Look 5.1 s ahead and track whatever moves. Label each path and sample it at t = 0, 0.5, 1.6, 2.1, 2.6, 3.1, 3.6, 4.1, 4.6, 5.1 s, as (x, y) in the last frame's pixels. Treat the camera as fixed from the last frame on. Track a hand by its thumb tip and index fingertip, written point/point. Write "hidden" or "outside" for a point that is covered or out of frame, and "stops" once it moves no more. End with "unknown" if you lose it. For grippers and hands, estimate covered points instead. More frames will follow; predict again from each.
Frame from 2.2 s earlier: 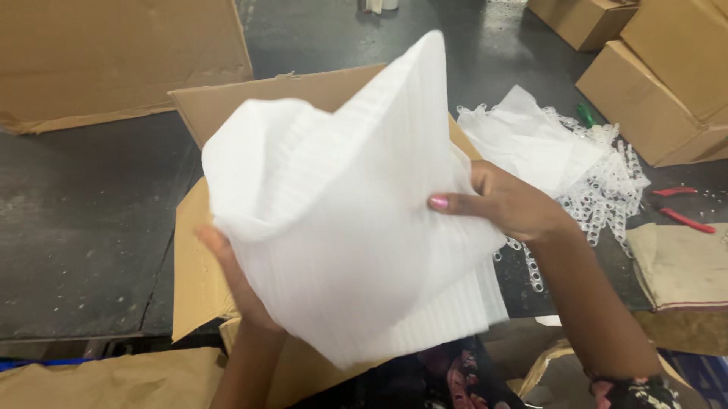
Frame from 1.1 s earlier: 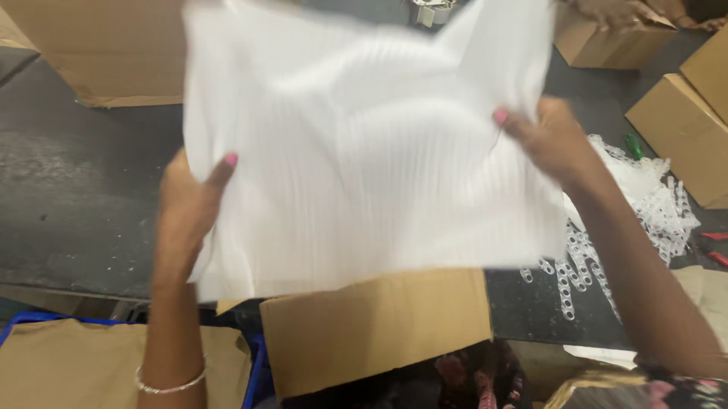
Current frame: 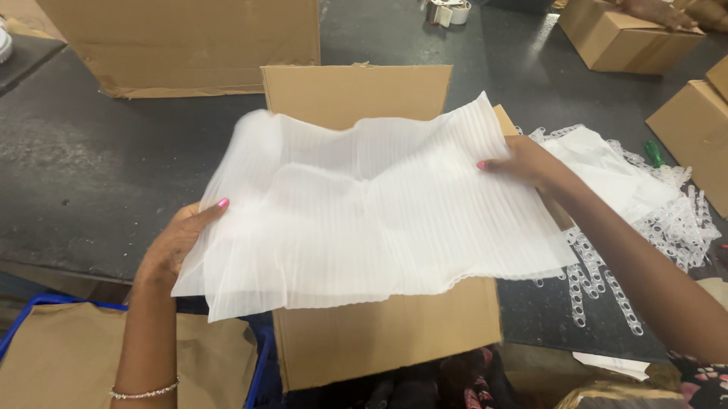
large white foam sheet: (370, 216) (400, 199) (381, 228) (382, 234) (385, 216) (479, 58) (343, 155) (356, 191) (354, 204) (375, 196)
left hand: (225, 202)/(237, 207) (288, 131)/(305, 146) (354, 236)/(340, 212) (341, 207)/(326, 186) (323, 164)/(314, 142) (249, 52)/outside (293, 256)/(332, 225) (323, 262)/(345, 260) (340, 287)/(346, 278) (372, 244)/(383, 197)
right hand: (481, 167)/(489, 158) (457, 130)/(459, 123) (410, 206)/(405, 194) (418, 184)/(420, 172) (448, 167)/(436, 148) (545, 89)/(551, 58) (462, 221)/(424, 218) (465, 240)/(428, 244) (439, 250)/(424, 248) (453, 275)/(429, 269)

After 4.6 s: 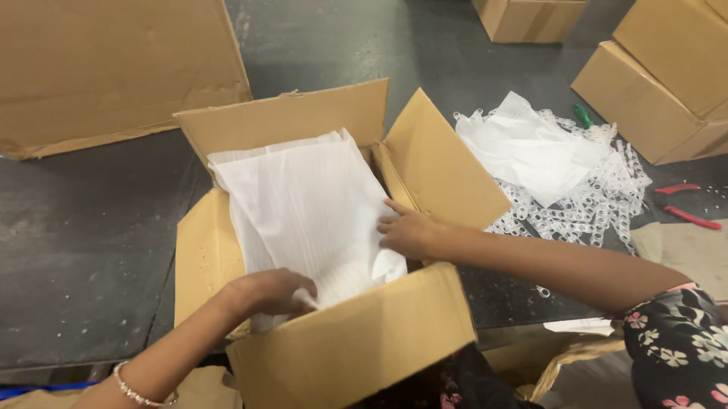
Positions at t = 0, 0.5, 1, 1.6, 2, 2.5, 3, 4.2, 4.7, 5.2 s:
large white foam sheet: (307, 222) (328, 209) (335, 229) (338, 241) (334, 248) (333, 237) (336, 234) (331, 231) stops
left hand: (306, 311)/(312, 299) (332, 258)/(334, 208) (319, 278)/(323, 223) (315, 279)/(321, 224) (317, 279)/(322, 224) (323, 232)/(312, 189) (323, 232)/(309, 191) (316, 243)/(300, 203) (323, 239)/(303, 201) (324, 245)/(308, 202)
right hand: (402, 249)/(388, 250) (420, 270)/(397, 269) (424, 285)/(401, 274) (366, 217)/(351, 192) (368, 230)/(372, 198) (368, 227)/(374, 194) (360, 226)/(374, 193) (353, 227)/(369, 201) (547, 63)/(562, 51) (572, 65)/(590, 20)

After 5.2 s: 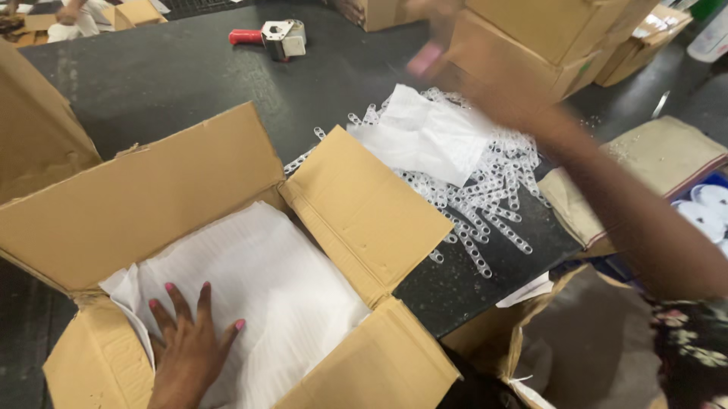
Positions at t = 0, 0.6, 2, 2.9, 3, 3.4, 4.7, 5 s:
large white foam sheet: (245, 301) (250, 307) (252, 313) (252, 319) (254, 321) (256, 320) (251, 317) (253, 313)
left hand: (243, 322)/(203, 283) (243, 316)/(201, 277) (246, 323)/(200, 288) (238, 313)/(191, 276) (239, 313)/(192, 277) (242, 315)/(199, 281) (230, 305)/(183, 280) (230, 307)/(185, 278)
right hand: (416, 68)/(415, 17) (260, 261)/(238, 227) (256, 260)/(239, 240) (257, 280)/(248, 250) (256, 280)/(248, 250) (256, 280)/(253, 251) (252, 274)/(255, 249) (256, 268)/(237, 242)

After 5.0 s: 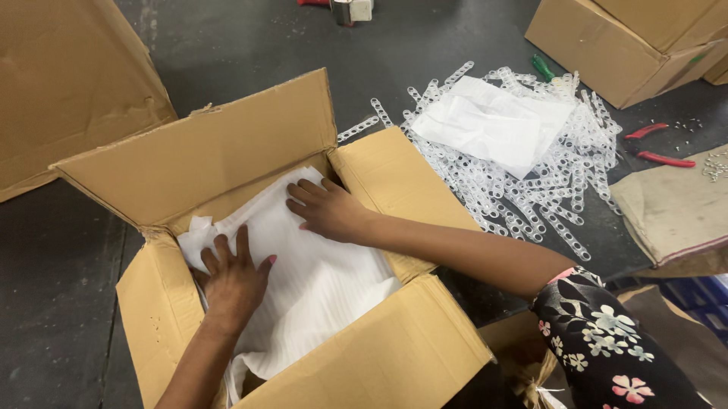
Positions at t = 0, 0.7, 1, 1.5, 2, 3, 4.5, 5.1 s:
large white foam sheet: (293, 273) (293, 276) (289, 273) (285, 264) (284, 267) (307, 278) (289, 267) (294, 261)
clear perforated plastic strip: hidden hidden hidden hidden hidden hidden (590, 48) (379, 24)
left hand: (274, 263)/(240, 228) (272, 258)/(226, 222) (270, 256)/(228, 226) (278, 258)/(238, 225) stops
right hand: (303, 231)/(291, 204) (306, 238)/(296, 208) (303, 239)/(294, 215) (349, 316)/(318, 262) (350, 324)/(317, 264) (368, 213)/(364, 174) (575, 68)/(572, 71) (368, 38)/(371, 38)

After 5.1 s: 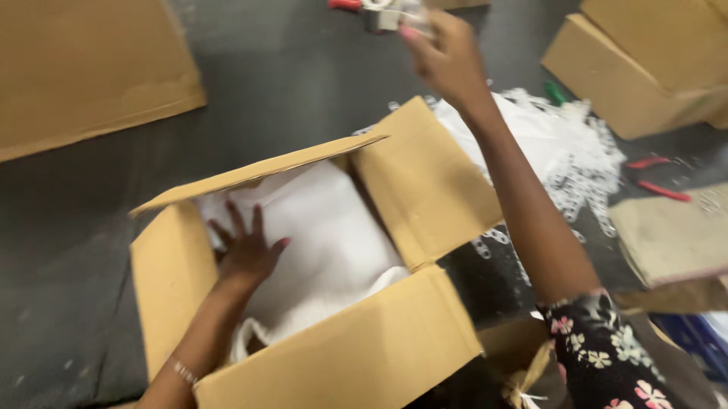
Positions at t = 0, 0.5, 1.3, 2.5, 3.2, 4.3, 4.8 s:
large white foam sheet: (307, 248) (304, 246) (304, 249) (295, 250) (300, 264) (287, 254) (279, 271)
left hand: (290, 242)/(257, 207) (289, 240)/(254, 208) (286, 244)/(251, 210) (286, 245)/(252, 213) (284, 249)/(251, 216) (275, 252)/(226, 222) (272, 347)/(266, 329)
right hand: (405, 30)/(406, 31) (198, 66)/(220, 55) (556, 146)/(572, 129) (317, 234)/(309, 201) (291, 194)/(293, 196) (371, 289)/(340, 237) (354, 305)/(362, 293)

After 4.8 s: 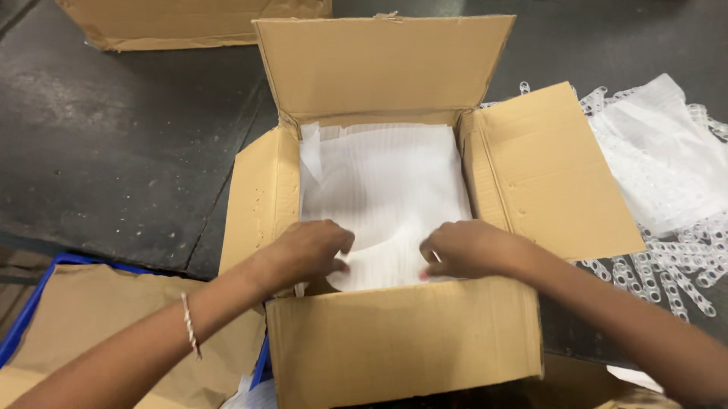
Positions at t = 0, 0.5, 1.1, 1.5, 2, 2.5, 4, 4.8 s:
large white foam sheet: (383, 207) (378, 202) (387, 196) (380, 190) (388, 195) stops
open cardboard box: (389, 207) (389, 207) (389, 207) (389, 207) (427, 180) (374, 173) (389, 192) (384, 191)
left hand: (344, 270)/(344, 252) (329, 274)/(325, 272) (392, 188)/(368, 145) (386, 192)/(358, 153) (383, 257)/(379, 211) (364, 282)/(362, 262) (407, 316)/(406, 293) (406, 318)/(400, 296)
right hand: (430, 271)/(441, 263) (447, 261)/(443, 256) (439, 176)/(442, 157) (425, 210)/(440, 212) (511, 270)/(535, 236) (635, 248)/(662, 237) (603, 199)/(612, 188) (691, 225)/(675, 205)

